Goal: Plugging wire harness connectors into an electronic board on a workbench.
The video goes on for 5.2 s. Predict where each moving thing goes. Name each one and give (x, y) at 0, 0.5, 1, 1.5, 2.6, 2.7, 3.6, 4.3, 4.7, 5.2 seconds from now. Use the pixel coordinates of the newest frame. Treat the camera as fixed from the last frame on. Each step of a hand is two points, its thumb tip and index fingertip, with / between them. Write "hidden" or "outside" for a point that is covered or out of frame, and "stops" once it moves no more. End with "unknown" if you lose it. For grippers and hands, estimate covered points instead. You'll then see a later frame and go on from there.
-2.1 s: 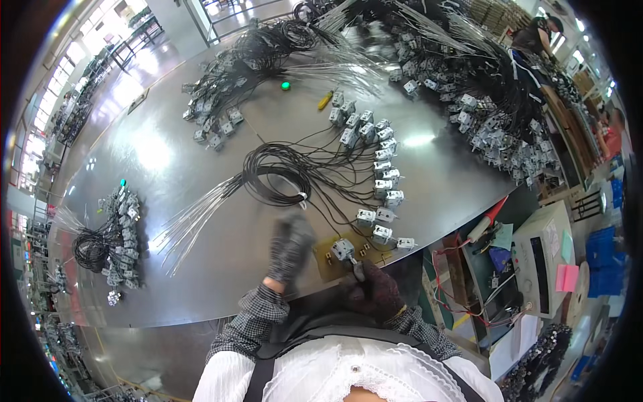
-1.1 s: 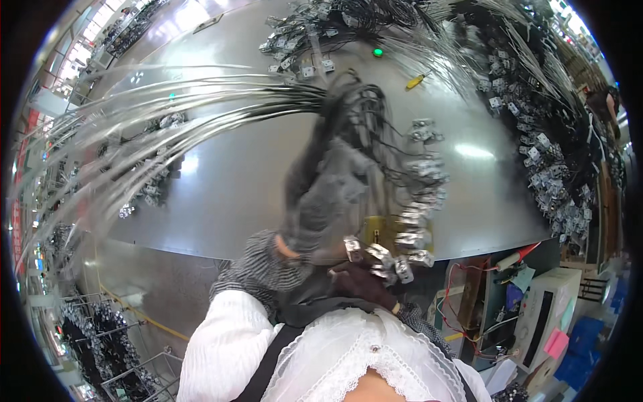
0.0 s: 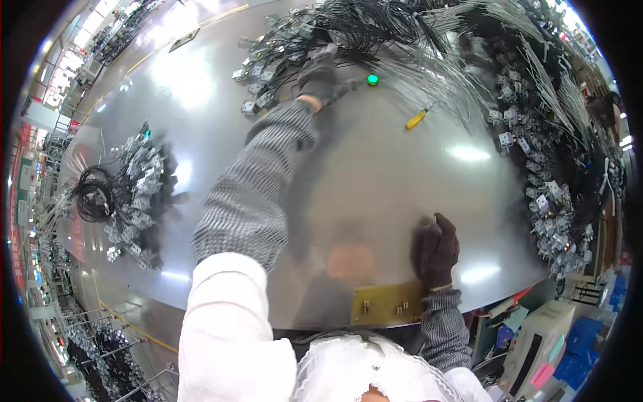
coiled black wire bundle with metal connectors: (306, 50) (286, 32) (220, 54) (207, 51) (153, 111) (146, 116) (289, 189) (336, 245) (307, 236) (317, 327)
small dark knob tool with metal tip: (427, 225) (429, 223) (403, 171) (291, 168) (291, 168) (288, 172) hidden hidden hidden hidden
left hand: (361, 83)/(330, 44) (306, 10)/(310, 14) (207, 43)/(196, 37) (192, 46)/(191, 40) (127, 105)/(116, 97) (131, 108)/(119, 101) (338, 172)/(344, 153) (385, 243)/(370, 213) (362, 190)/(336, 176) (350, 314)/(345, 274)
right hand: (435, 228)/(439, 217) (434, 231)/(439, 217) (402, 178)/(405, 166) (288, 62)/(289, 44) (324, 120)/(325, 105) (306, 164)/(298, 144) (358, 235)/(388, 193) (356, 156)/(369, 146) (363, 217)/(367, 196) (382, 251)/(386, 233)

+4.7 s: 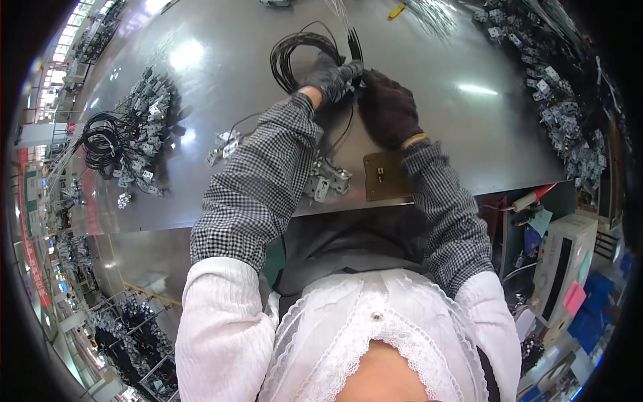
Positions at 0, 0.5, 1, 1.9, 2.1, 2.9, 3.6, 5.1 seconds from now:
coiled black wire bundle with metal connectors: (306, 85) (314, 112) stops
small dark knob tool with metal tip: hidden hidden (405, 157) (399, 198) (397, 201) (395, 198) (405, 204) (397, 195)
left hand: (361, 67)/(336, 63) (361, 160)/(348, 113) (340, 171)/(334, 150) (391, 173)/(382, 155) (392, 172)/(380, 159) (397, 183)/(383, 163) (337, 146)/(343, 106) (395, 177)/(381, 158)
right hand: (366, 93)/(367, 75) (390, 124)/(392, 109) (402, 163)/(408, 140) (404, 198)/(399, 189) (400, 204)/(389, 193) (396, 204)/(397, 196) (419, 191)/(395, 193) (390, 198)/(397, 183)

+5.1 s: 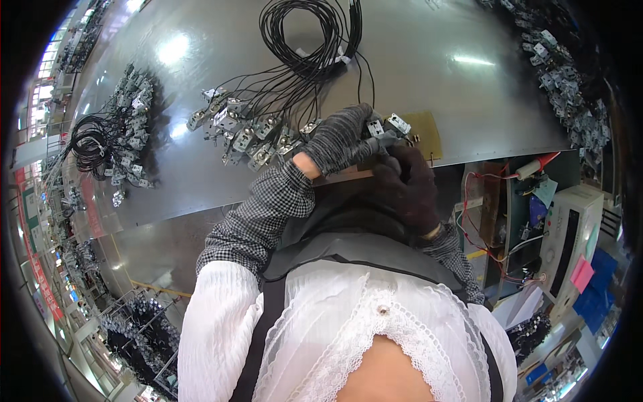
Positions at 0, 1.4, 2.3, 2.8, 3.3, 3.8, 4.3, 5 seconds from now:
small dark knob tool with metal tip: (388, 159) (391, 169) (400, 125) (388, 160) (386, 169) (391, 165) (401, 170) (411, 143)
left hand: (386, 143)/(370, 124) (345, 162)/(337, 125) (381, 145)/(371, 127) (380, 140)/(375, 123) (389, 155)/(374, 129) (393, 151)/(377, 126) (360, 147)/(354, 104) (372, 144)/(369, 126)
right hand: (382, 165)/(389, 148) (406, 162)/(381, 159) (413, 125)/(404, 117) (386, 167)/(391, 154) (381, 178)/(385, 165) (388, 174)/(387, 167) (411, 161)/(389, 162) (415, 142)/(409, 134)

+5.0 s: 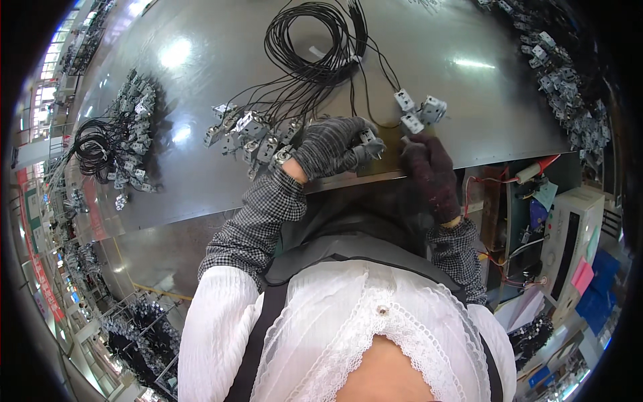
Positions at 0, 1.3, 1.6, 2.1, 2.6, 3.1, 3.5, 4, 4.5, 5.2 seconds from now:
small dark knob tool with metal tip: (412, 149) (394, 174) (400, 170) (425, 146) (404, 149) (386, 176) (388, 176) (396, 170) (383, 181) (405, 156)
left hand: (373, 150)/(370, 132) (382, 156)/(371, 129) (389, 169)/(377, 118) (341, 170)/(349, 134) (368, 155)/(370, 131) (373, 161)/(375, 133) (379, 166)/(373, 133) (387, 161)/(375, 131) (331, 145)/(337, 123) (381, 148)/(374, 129)
right hand: (415, 148)/(409, 140) (391, 172)/(393, 163) (418, 163)/(393, 158) (442, 142)/(411, 131) (408, 149)/(403, 141) (379, 185)/(382, 169) (388, 179)/(388, 167) (389, 180)/(395, 169) (398, 170)/(376, 168) (412, 155)/(406, 146)

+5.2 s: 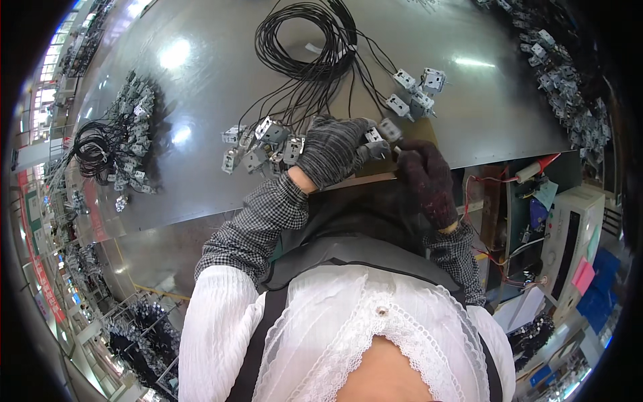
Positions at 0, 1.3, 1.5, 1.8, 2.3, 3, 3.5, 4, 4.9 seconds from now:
small dark knob tool with metal tip: (403, 156) (390, 176) (395, 169) (383, 178) (413, 133) (381, 178) (389, 172) (391, 177) (416, 146)
left hand: (378, 149)/(371, 129) (382, 155)/(368, 131) (383, 159)/(373, 121) (341, 168)/(351, 134) (367, 153)/(362, 128) (387, 154)/(362, 135) (392, 159)/(369, 132) (391, 156)/(370, 130) (366, 119)/(365, 109)
right hand: (410, 155)/(404, 146) (389, 174)/(392, 161) (401, 178)/(389, 171) (397, 169)/(373, 166) (424, 135)/(405, 123) (375, 194)/(379, 176) (382, 182)/(388, 172) (402, 170)/(382, 172) (414, 150)/(404, 143)

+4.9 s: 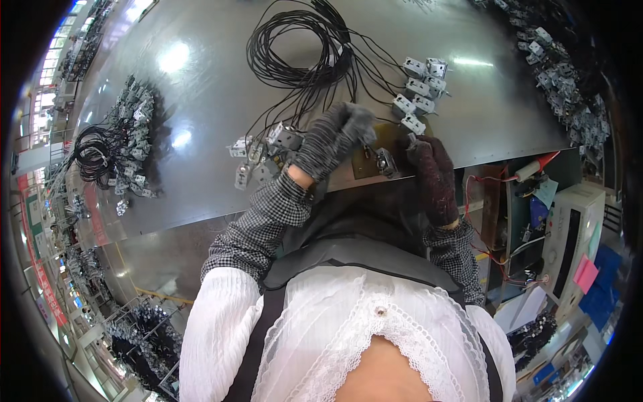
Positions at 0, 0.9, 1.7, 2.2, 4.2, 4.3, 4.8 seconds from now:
small dark knob tool with metal tip: (414, 147) (396, 165) (377, 182) (379, 184) (406, 129) (404, 119) (394, 171)
left hand: (364, 121)/(363, 110) (374, 145)/(371, 131) (385, 154)/(367, 138) (383, 154)/(367, 134) (367, 190)/(357, 152) (370, 167)/(356, 130) (374, 154)/(373, 136)
right hand: (412, 151)/(402, 143) (394, 174)/(392, 160) (371, 198)/(377, 176) (371, 190)/(379, 174) (420, 128)/(398, 121) (416, 119)/(393, 112) (395, 172)/(393, 159)

